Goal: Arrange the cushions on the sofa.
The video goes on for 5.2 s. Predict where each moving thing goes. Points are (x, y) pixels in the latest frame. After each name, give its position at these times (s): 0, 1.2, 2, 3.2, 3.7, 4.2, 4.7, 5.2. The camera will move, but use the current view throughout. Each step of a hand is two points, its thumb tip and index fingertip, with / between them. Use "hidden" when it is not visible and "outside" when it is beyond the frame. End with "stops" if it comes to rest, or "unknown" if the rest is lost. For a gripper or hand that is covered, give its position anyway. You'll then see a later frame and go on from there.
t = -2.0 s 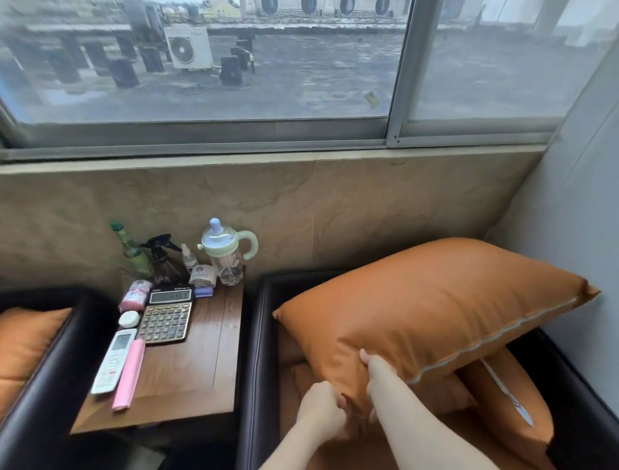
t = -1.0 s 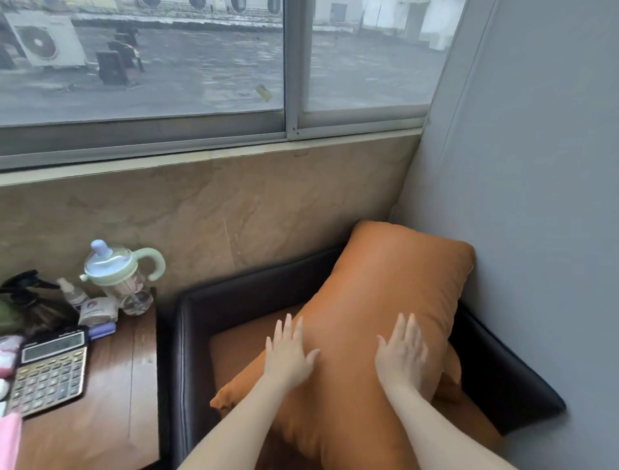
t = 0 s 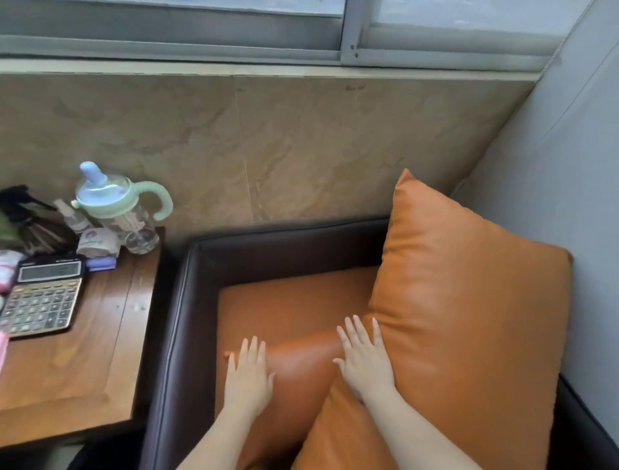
large orange cushion with white zipper: (459, 349) (446, 337) (405, 351) (405, 351) (405, 351) (405, 351) (405, 351) (412, 353)
small orange zippered cushion: (285, 392) (304, 390) (228, 366) (222, 422) (232, 405) (237, 426) (233, 442) (255, 428)
left hand: (273, 366)/(260, 336) (263, 381)/(259, 387) (241, 407)/(230, 373) outside/(197, 446) (259, 454)/(222, 403) (260, 451)/(197, 419) outside/(209, 432) (390, 330)/(378, 287)
right hand: (332, 351)/(339, 317) (327, 346)/(333, 315) (236, 369)/(251, 369) (237, 443)/(254, 405) (356, 377)/(357, 360) (338, 364)/(341, 330) (338, 369)/(337, 332) (427, 297)/(460, 284)

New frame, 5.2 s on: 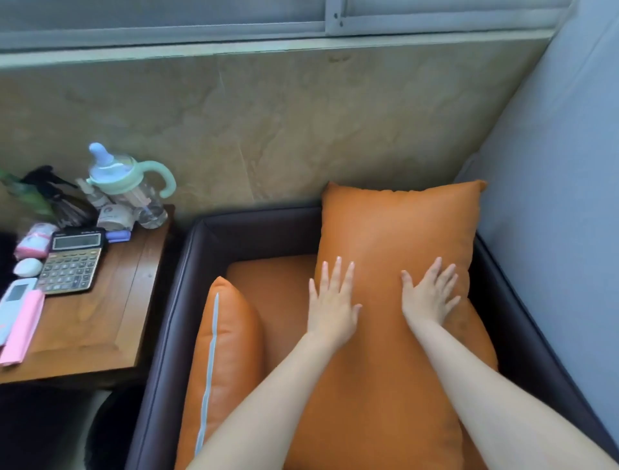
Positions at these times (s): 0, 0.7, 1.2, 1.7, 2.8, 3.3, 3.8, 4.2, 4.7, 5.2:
large orange cushion with white zipper: (387, 325) (384, 303) (315, 275) (311, 283) (326, 289) (330, 259) (334, 277) (321, 266) (314, 258) (326, 251)
left hand: (359, 299)/(349, 258) (394, 270)/(393, 235) (359, 222)/(400, 211) (352, 251)/(350, 227) (393, 253)/(384, 258) (335, 196)/(339, 201) (371, 237)/(362, 231) (453, 294)/(446, 254) (461, 279)/(455, 273) (466, 256)/(453, 255)
right hand: (403, 271)/(441, 260) (442, 289)/(441, 292) (363, 258)/(356, 259) (362, 330)/(401, 317) (477, 352)/(478, 383) (536, 174)/(553, 169) (366, 257)/(382, 236) (457, 265)/(461, 263) (518, 265)/(538, 256) (459, 348)/(486, 329)

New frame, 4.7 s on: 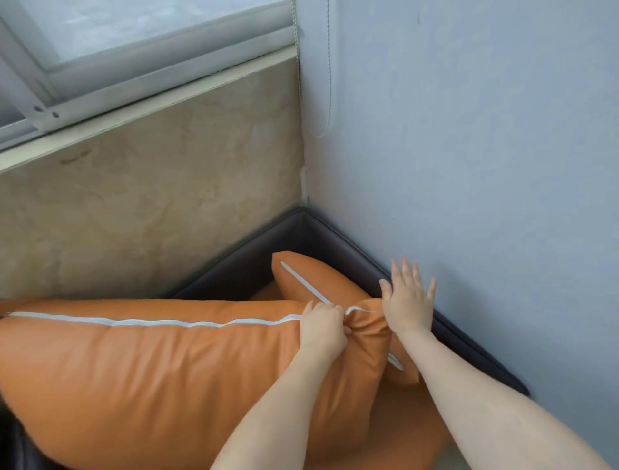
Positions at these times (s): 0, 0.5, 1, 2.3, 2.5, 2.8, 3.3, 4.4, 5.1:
large orange cushion with white zipper: (193, 383) (192, 375) (193, 381) (244, 384) (244, 384) (244, 390) (205, 327) (226, 317) (234, 331)
small orange zippered cushion: (339, 293) (339, 293) (394, 336) (394, 441) stops
left hand: (346, 320)/(339, 312) (338, 297)/(327, 303) (338, 306)/(335, 295) (113, 405)/(128, 319) (126, 404)/(147, 330) (113, 387)/(132, 373) outside (224, 330)/(175, 291) (167, 359)/(152, 360)
right hand: (384, 277)/(395, 257) (381, 369)/(393, 334) (411, 355)/(403, 364) (282, 354)/(290, 330) (288, 352)/(289, 340) (278, 358)/(282, 351) (192, 235)/(200, 234) (244, 274)/(250, 244) (234, 297)/(235, 267)

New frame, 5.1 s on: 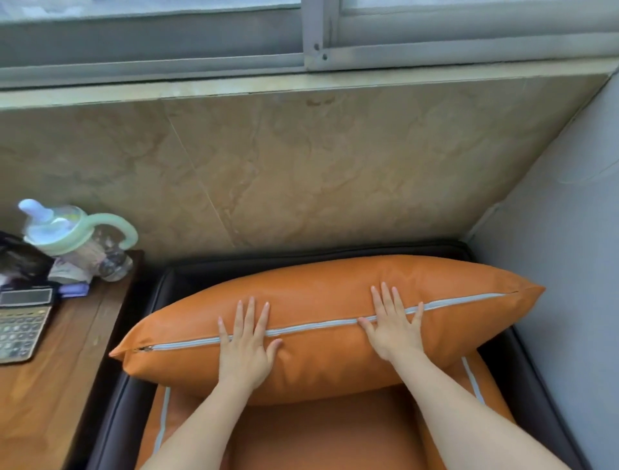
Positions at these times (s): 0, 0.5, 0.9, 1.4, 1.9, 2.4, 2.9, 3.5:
large orange cushion with white zipper: (324, 328) (344, 315) stops
left hand: (280, 332)/(264, 318) (253, 348)/(238, 302) (80, 418)/(58, 361) outside outside outside outside outside
right hand: (362, 314)/(376, 285) (312, 332)/(331, 300) (105, 398)/(134, 341) outside outside outside outside outside

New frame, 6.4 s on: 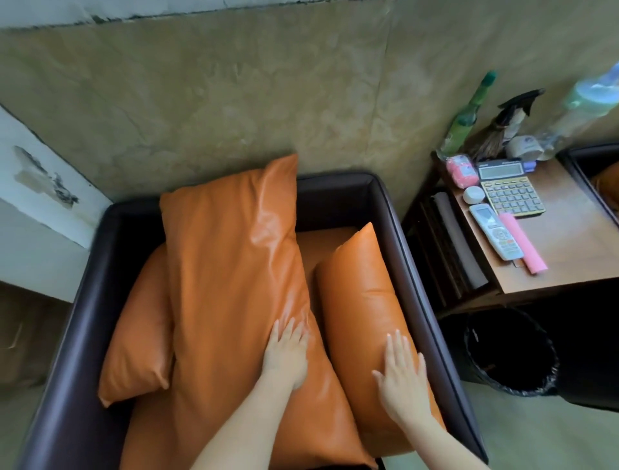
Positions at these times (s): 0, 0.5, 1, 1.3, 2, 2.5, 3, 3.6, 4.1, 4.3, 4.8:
large wrinkled orange cushion: (247, 320) (244, 313) (231, 306) (225, 313) (229, 315) (230, 321) (229, 324) (225, 317) (233, 296) (225, 297) (227, 286)
small orange zippered cushion: (143, 329) (143, 329) (143, 329) (143, 329) (132, 324) (125, 368) (120, 364) (122, 350) stops
left hand: (304, 347)/(301, 318) (246, 312)/(229, 281) (153, 338)/(138, 307) (163, 374)/(154, 333) (118, 399)/(126, 400) (116, 446)/(125, 441) (145, 424)/(133, 383) (232, 296)/(230, 265) (258, 279)/(262, 289) (255, 276)/(264, 282) (178, 207)/(204, 210)

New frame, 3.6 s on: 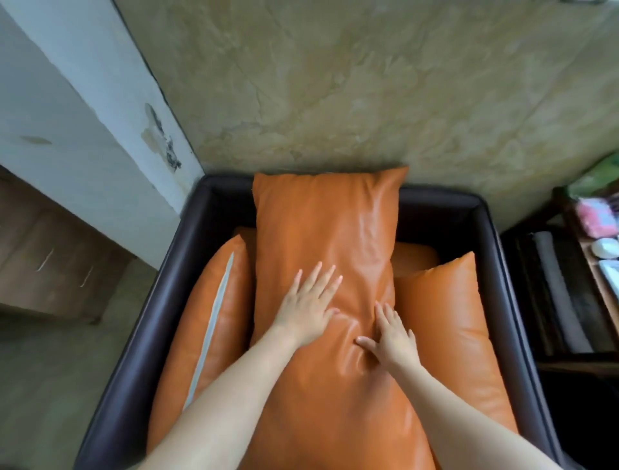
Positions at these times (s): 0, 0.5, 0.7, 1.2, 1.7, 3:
large wrinkled orange cushion: (329, 325) (333, 303) (328, 302) (381, 309) (475, 212) (403, 234)
left hand: (338, 304)/(339, 270) (362, 290)/(359, 300) (363, 288)/(366, 295) (334, 207)/(352, 214) (372, 72)/(395, 69) (321, 231)/(321, 199)
right hand: (355, 333)/(379, 299) (375, 366)/(408, 322) (350, 361)/(384, 343) (404, 259)/(399, 262) (503, 83)/(474, 95) (422, 207)/(441, 176)

